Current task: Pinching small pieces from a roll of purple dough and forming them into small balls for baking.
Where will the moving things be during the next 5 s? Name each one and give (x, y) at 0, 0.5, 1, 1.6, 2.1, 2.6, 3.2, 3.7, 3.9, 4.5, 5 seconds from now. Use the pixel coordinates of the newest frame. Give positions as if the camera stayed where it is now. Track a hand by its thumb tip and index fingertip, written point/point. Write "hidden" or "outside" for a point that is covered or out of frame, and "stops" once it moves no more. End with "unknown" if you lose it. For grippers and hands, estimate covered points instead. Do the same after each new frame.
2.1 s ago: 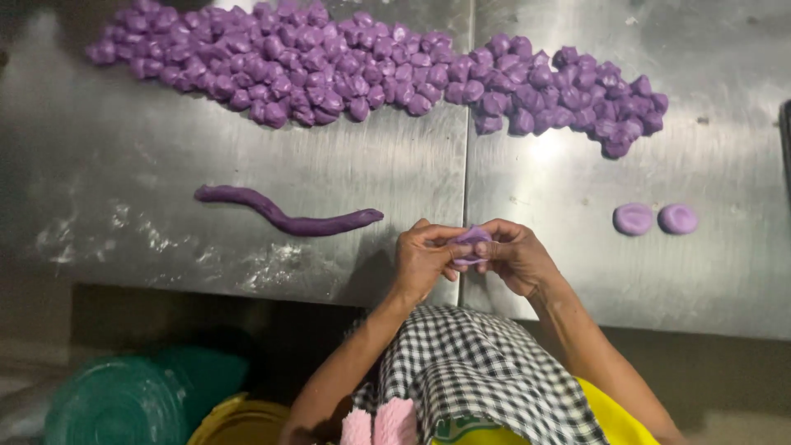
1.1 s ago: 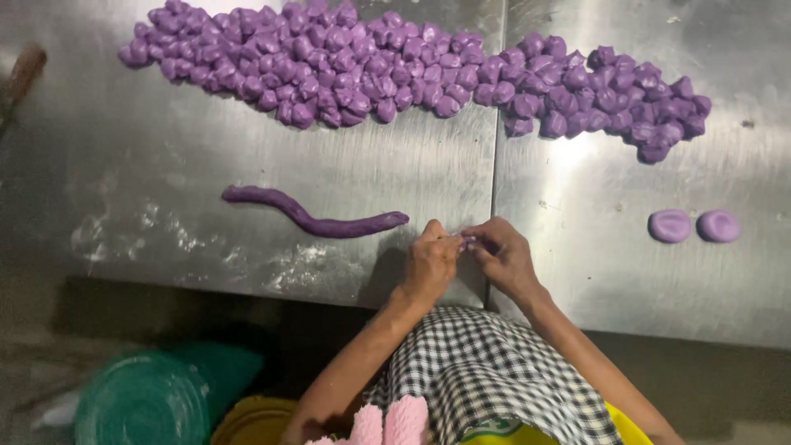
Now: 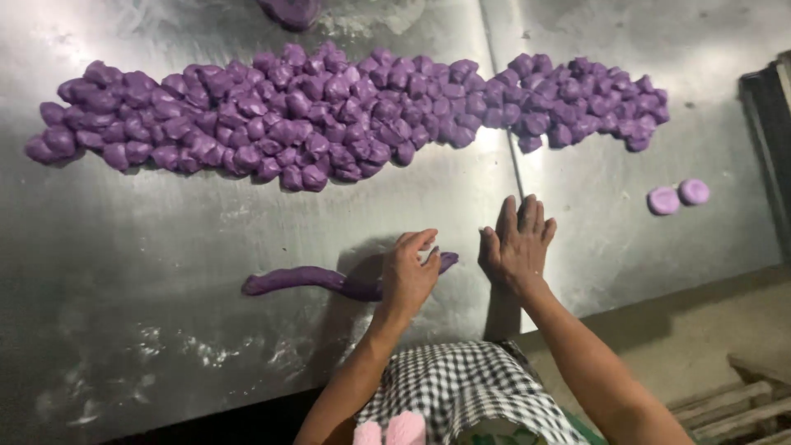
light purple dough piece: (493, 264) (483, 262) outside (698, 216) stops
light purple dough piece: hidden hidden (468, 241) (386, 309) (396, 295) (512, 281) (527, 266) (517, 249) (512, 255) stops
left hand: (434, 251)/(431, 229) (362, 131)/(364, 120) (450, 231)/(445, 227) (386, 311)/(374, 300) (396, 288)/(394, 282) (518, 304)/(511, 267) (507, 270)/(501, 257) (506, 259)/(489, 246) (501, 261)/(490, 238) (498, 255)/(483, 244) (500, 260)/(504, 254)
right hand: (486, 231)/(510, 199) (496, 262)/(502, 246) outside (460, 260)/(457, 230) (479, 271)/(473, 257) (531, 289)/(534, 275) (533, 256)/(525, 245) (531, 249)/(513, 232) (523, 255)/(507, 243) (524, 267)/(507, 241) (521, 262)/(514, 248)

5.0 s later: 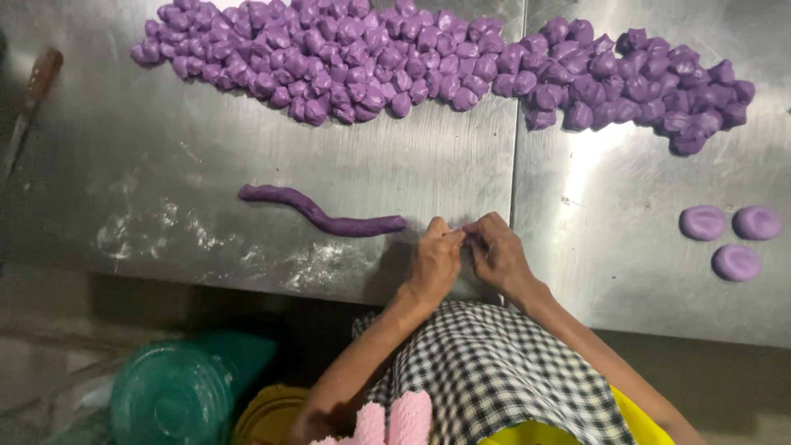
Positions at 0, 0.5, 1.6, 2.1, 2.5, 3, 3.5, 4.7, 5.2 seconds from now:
light purple dough piece: (462, 234) (449, 246) (446, 228) (446, 228) (446, 228) (446, 228) (448, 232) (703, 236) (703, 236)
left hand: (458, 239)/(464, 234) (379, 247)/(373, 213) (366, 244)/(343, 208) (344, 258)/(321, 221) (320, 242)/(295, 217) (373, 151)/(367, 136) (408, 147)/(407, 130) (562, 27)/(547, 21) (500, 157)/(488, 139)
right hand: (474, 245)/(468, 228) (462, 243)/(457, 239) (421, 230)/(423, 199) (365, 248)/(356, 247) (395, 193)/(396, 182) (482, 231)/(495, 212) (446, 237)/(454, 223) (615, 281)/(615, 269) (554, 232)/(549, 214)

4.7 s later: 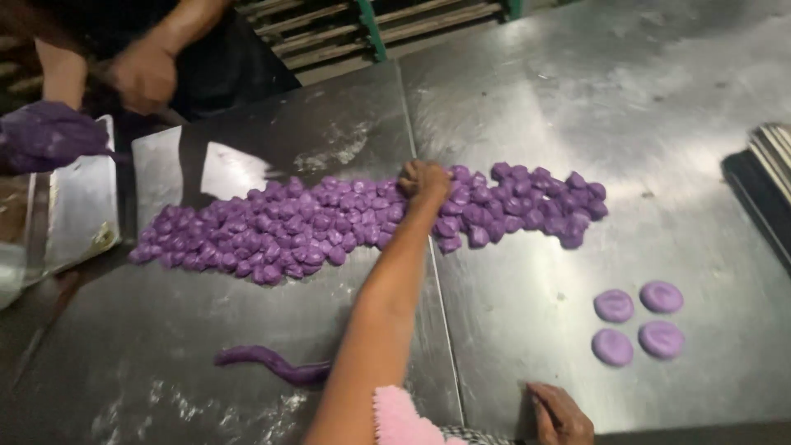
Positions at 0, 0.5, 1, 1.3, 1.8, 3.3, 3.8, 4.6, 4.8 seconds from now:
light purple dough piece: hidden (385, 291) (240, 391) (257, 375) (295, 371) (384, 357) (371, 359) (386, 384) (405, 383)
thin dark purple dough roll: (284, 370) (284, 370) (284, 370) (267, 346) (236, 361) stops
left hand: (449, 177)/(438, 173) (387, 296)/(375, 282) (217, 401)/(215, 388) (222, 389)/(224, 367) (265, 373)/(274, 368) (369, 364)/(367, 349) (361, 377)/(356, 349) (255, 379)/(262, 350) (258, 382)/(267, 357)
right hand: (538, 400)/(534, 387) (468, 354)/(461, 336) (324, 373)/(308, 340) (316, 374)/(304, 347) (336, 370)/(325, 354) (379, 353)/(371, 344) (370, 375)/(364, 355) (368, 388)/(366, 384) (383, 377)/(398, 366)

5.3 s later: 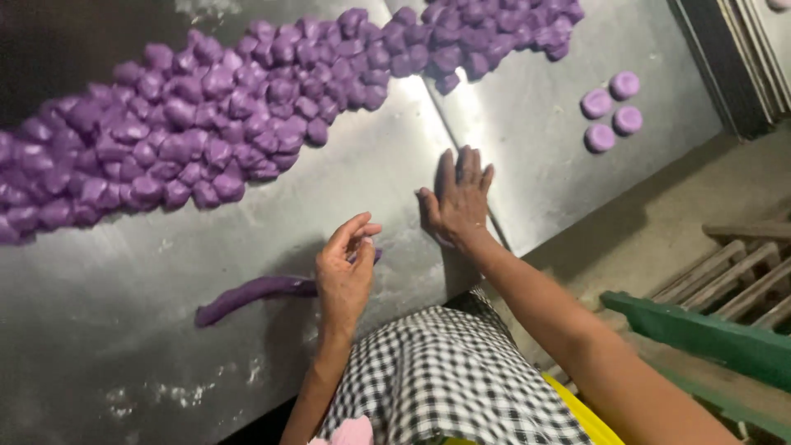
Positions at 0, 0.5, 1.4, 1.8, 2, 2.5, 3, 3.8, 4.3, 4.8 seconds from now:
light purple dough piece: (516, 189) (596, 147) (585, 77) stops
light purple dough piece: hidden hidden hidden (329, 118) (281, 285) (302, 297) (437, 216) (475, 204) (457, 200) (445, 199)
thin dark purple dough roll: (289, 286) (289, 286) (289, 286) (289, 286) (289, 286) (303, 262) (282, 269) stops
left hand: (369, 241)/(368, 215) (434, 232)/(433, 214) (464, 44)/(470, 27) (340, 136)/(320, 128) (289, 285)/(264, 284) (299, 290)/(297, 284) (449, 243)/(429, 200) (480, 215)/(462, 192) (454, 203)/(441, 201) (446, 197)/(435, 195)
right hand: (422, 191)/(450, 152) (609, 162)/(607, 139) (546, 185)/(548, 160) (521, 173)/(517, 163) (445, 203)/(427, 193) (400, 238)/(388, 226) (482, 213)/(472, 202) (485, 187)/(470, 187) (462, 185)/(446, 185) (454, 191)/(439, 184)

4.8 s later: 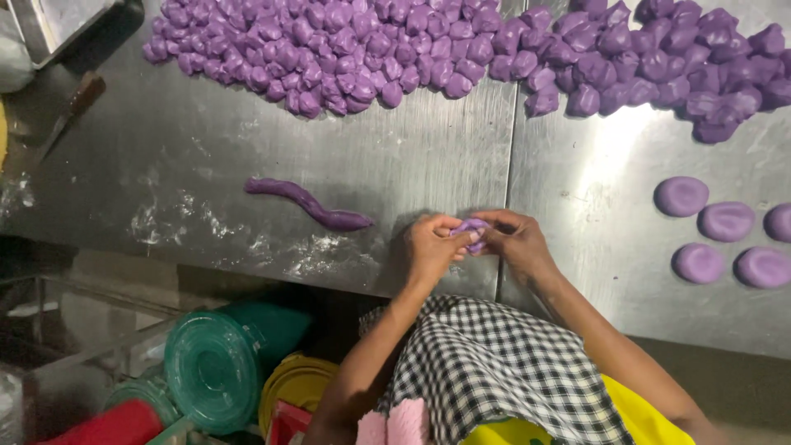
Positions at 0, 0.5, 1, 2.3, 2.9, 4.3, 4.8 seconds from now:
light purple dough piece: (471, 234) (462, 231) (460, 229) (481, 241) (632, 297) (616, 231) (616, 231)
light purple dough piece: hidden hidden hidden hidden (428, 227) (341, 230) (414, 252)
left hand: (471, 232)/(465, 226) (464, 241)/(461, 228) (445, 251)/(450, 205) (380, 61)/(370, 42) (427, 231)/(426, 208) (340, 225)/(344, 223) (396, 277)/(420, 238)
right hand: (483, 231)/(477, 218) (472, 234)/(472, 220) (462, 245)/(464, 221) (493, 227)/(509, 210) (622, 303)/(633, 284) (406, 241)/(404, 231) (433, 269)/(437, 263)

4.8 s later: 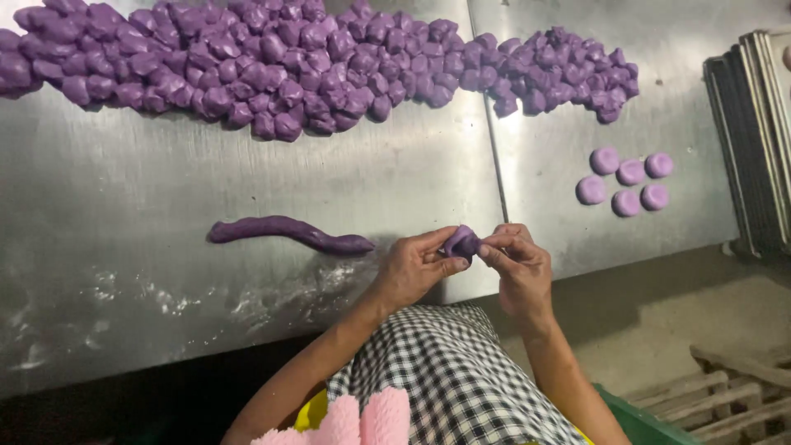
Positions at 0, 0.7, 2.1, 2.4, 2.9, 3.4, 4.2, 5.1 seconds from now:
light purple dough piece: (461, 242) (481, 224) (468, 245) (468, 236) (498, 247) (533, 259) (666, 166) (666, 166)
light purple dough piece: hidden hidden hidden hidden hidden hidden (382, 259) (303, 286)
thin dark purple dough roll: (294, 229) (294, 229) (294, 229) (294, 229) (294, 229) (294, 229) (294, 229) (264, 244)
left hand: (461, 266)/(460, 229) (488, 235)/(474, 217) (370, 256)/(366, 225) (364, 252)/(368, 226) (361, 228)/(363, 211) (424, 125)/(430, 113) (377, 265)/(363, 248) (306, 282)/(302, 279)
right hand: (481, 253)/(484, 246) (487, 220)/(477, 212) (468, 242)/(475, 240) (470, 220)/(482, 205) (444, 202)/(473, 172) (537, 264)/(538, 249) (511, 259)/(497, 242) (355, 264)/(347, 250)

